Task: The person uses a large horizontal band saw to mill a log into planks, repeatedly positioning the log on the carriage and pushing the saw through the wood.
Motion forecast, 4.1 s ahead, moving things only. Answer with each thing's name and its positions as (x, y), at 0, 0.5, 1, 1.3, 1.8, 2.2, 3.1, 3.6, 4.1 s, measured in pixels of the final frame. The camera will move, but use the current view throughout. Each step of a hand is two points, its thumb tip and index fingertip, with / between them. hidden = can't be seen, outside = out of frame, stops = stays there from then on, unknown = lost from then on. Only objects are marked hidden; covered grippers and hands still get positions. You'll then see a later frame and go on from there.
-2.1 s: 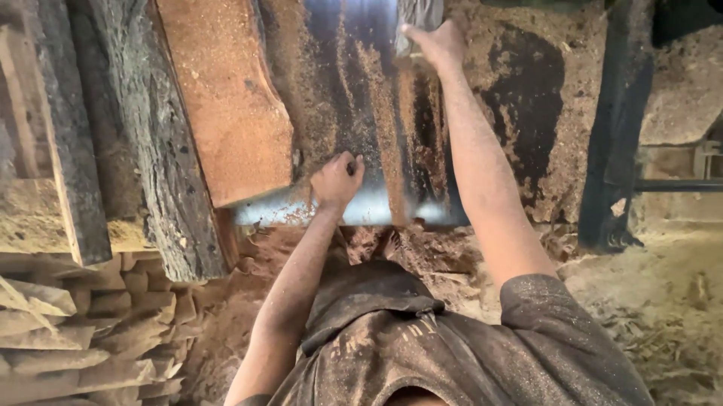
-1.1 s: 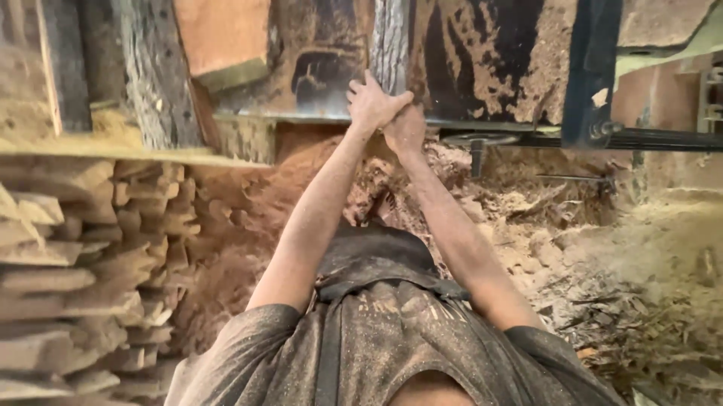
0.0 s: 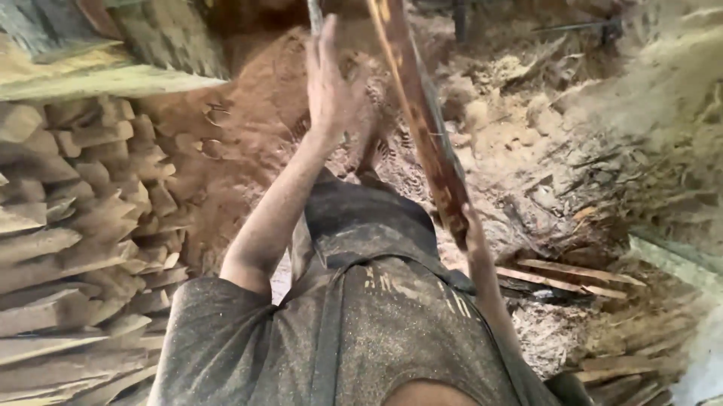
thick bark-edged reddish offcut: (420, 118) (368, 68) (54, 69) outside outside outside stops
thin gray bark strip: (315, 16) (224, 8) (224, 8) outside outside outside (557, 144) hidden hidden
left hand: (366, 66)/(319, 20) (373, 85)/(358, 66) outside outside outside outside outside outside outside
right hand: (466, 206)/(447, 197) (476, 192)/(458, 190) (329, 61)/(326, 52) (265, 68)/(284, 52) (346, 142)/(348, 141) (362, 166)/(379, 149) (489, 97)/(475, 94) (347, 47)/(346, 31) outside

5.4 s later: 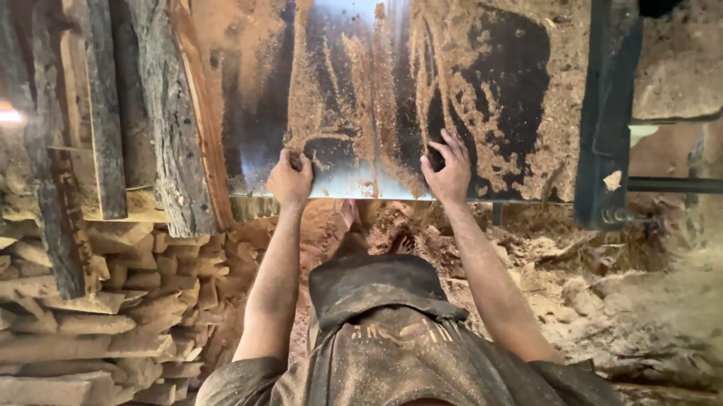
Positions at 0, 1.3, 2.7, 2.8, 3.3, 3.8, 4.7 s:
wide orange plank: hidden (364, 13) (359, 94) (360, 101) (358, 143) (356, 196) (325, 184)
thin irregular orange edging strip: hidden (407, 17) (405, 83) (405, 93) (402, 133) (395, 184) (422, 200)
left hand: (303, 154)/(298, 154) (322, 63)/(314, 60) (369, 113)/(328, 93) (369, 122)/(328, 103) (367, 159)/(334, 138) (364, 219)/(328, 193) (362, 281)/(356, 249)
right hand: (424, 159)/(432, 144) (418, 96)/(430, 85) (383, 95)/(396, 93) (385, 104)/(397, 102) (383, 141)/(394, 134) (382, 198)/(391, 186) (436, 279)/(440, 260)

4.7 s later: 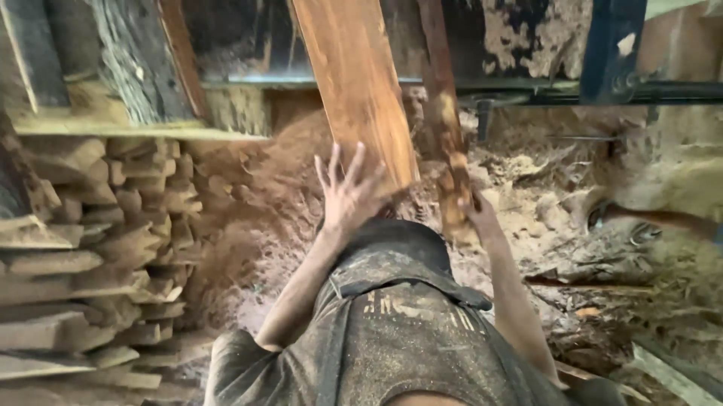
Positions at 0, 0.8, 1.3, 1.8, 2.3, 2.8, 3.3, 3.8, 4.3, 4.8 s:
wide orange plank: (356, 85) outside outside outside outside outside outside outside outside outside
thin irregular orange edging strip: (446, 118) (358, 104) (490, 235) (605, 225) hidden hidden hidden hidden hidden hidden
left hand: (385, 200)/(381, 165) (351, 61)/(353, 78) (528, 244)/(536, 224) (397, 137)/(405, 120) (319, 14)/outside outside outside outside outside outside
right hand: (455, 201)/(458, 184) (401, 275)/(430, 256) (353, 276)/(376, 276) (569, 238)/(588, 242) (431, 119)/(437, 106) outside outside outside outside outside

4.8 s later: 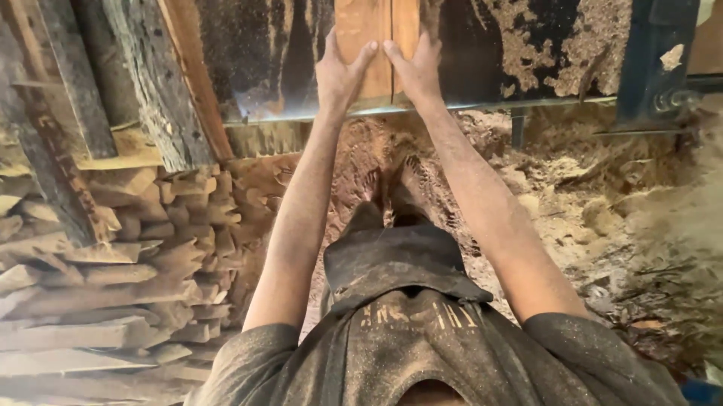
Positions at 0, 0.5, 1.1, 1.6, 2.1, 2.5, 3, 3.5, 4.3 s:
wide orange plank: (363, 45) (372, 100) (353, 170) (315, 137) hidden hidden hidden hidden hidden
narrow orange wood batten: (406, 34) (415, 85) (397, 165) (442, 154) (437, 196) (424, 220) (419, 184) (404, 173) hidden
left hand: (376, 44)/(337, 21) (385, 101)/(343, 78) (368, 230)/(354, 210) (314, 155)/(294, 147) unknown
right hand: (388, 46)/(416, 23) (400, 95)/(421, 72) (404, 219)/(409, 191) (495, 233)/(481, 225) (458, 287)/(490, 253) (472, 336)/(501, 308) (466, 301)/(489, 273) (457, 294)/(478, 258) (332, 121)/(330, 119)

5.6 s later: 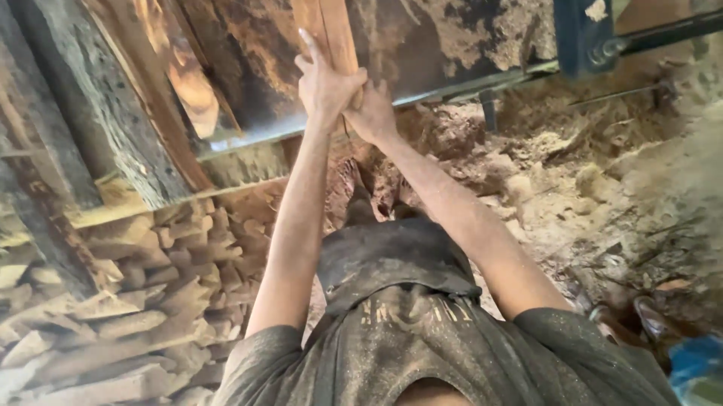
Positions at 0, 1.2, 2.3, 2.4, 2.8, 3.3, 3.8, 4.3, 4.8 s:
wide orange plank: (328, 39) (364, 206) (463, 255) (492, 306) hidden hidden hidden hidden hidden
narrow orange wood batten: (183, 68) (183, 68) (183, 68) (183, 68) (183, 68) (183, 68) (183, 68) (183, 68) outside
left hand: (363, 73)/(295, 28) (399, 275)/(348, 237) (496, 285)/(498, 246) (570, 316)/(580, 264) (489, 337)/(520, 309) (323, 262)/(322, 237) (272, 174)/(268, 158) (194, 71)/(189, 80) (199, 60)/(195, 65)
right hand: (335, 105)/(362, 73) (428, 259)/(399, 249) (406, 395)/(396, 371) (422, 375)/(409, 347) (571, 261)/(565, 250) (432, 255)/(433, 244) (375, 180)/(379, 174) (263, 10)/outside outside

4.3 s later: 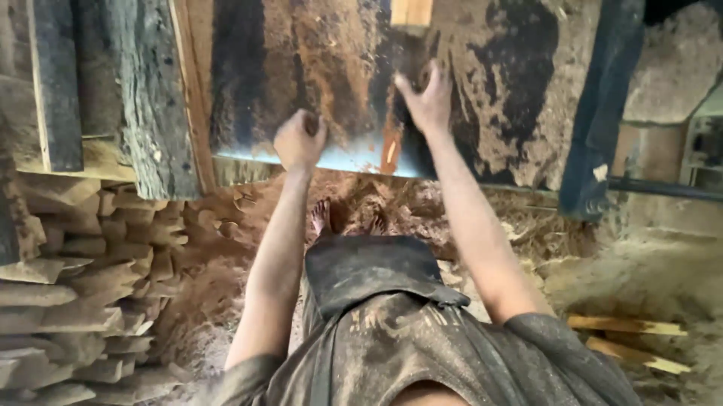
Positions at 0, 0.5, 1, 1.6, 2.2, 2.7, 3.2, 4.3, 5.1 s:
narrow orange wood batten: (411, 11) (418, 13) (417, 40) (402, 107) (408, 159) (395, 236) (382, 259) (394, 219) (380, 187)
left hand: (323, 116)/(313, 122) (329, 107)/(323, 110) (329, 110)/(323, 113) (332, 124)/(325, 124) (408, 191)/(388, 159) (386, 291)/(369, 253) (380, 304)/(364, 266) (401, 270)/(398, 232) (365, 269)/(364, 234)
right hand: (400, 81)/(437, 57) (405, 2)/outside (401, 44)/(436, 35) (384, 123)/(416, 115) (402, 191)/(422, 184) (379, 300)/(405, 273) (401, 296)/(388, 285) (318, 371)/(342, 366) (269, 361)/(295, 356)

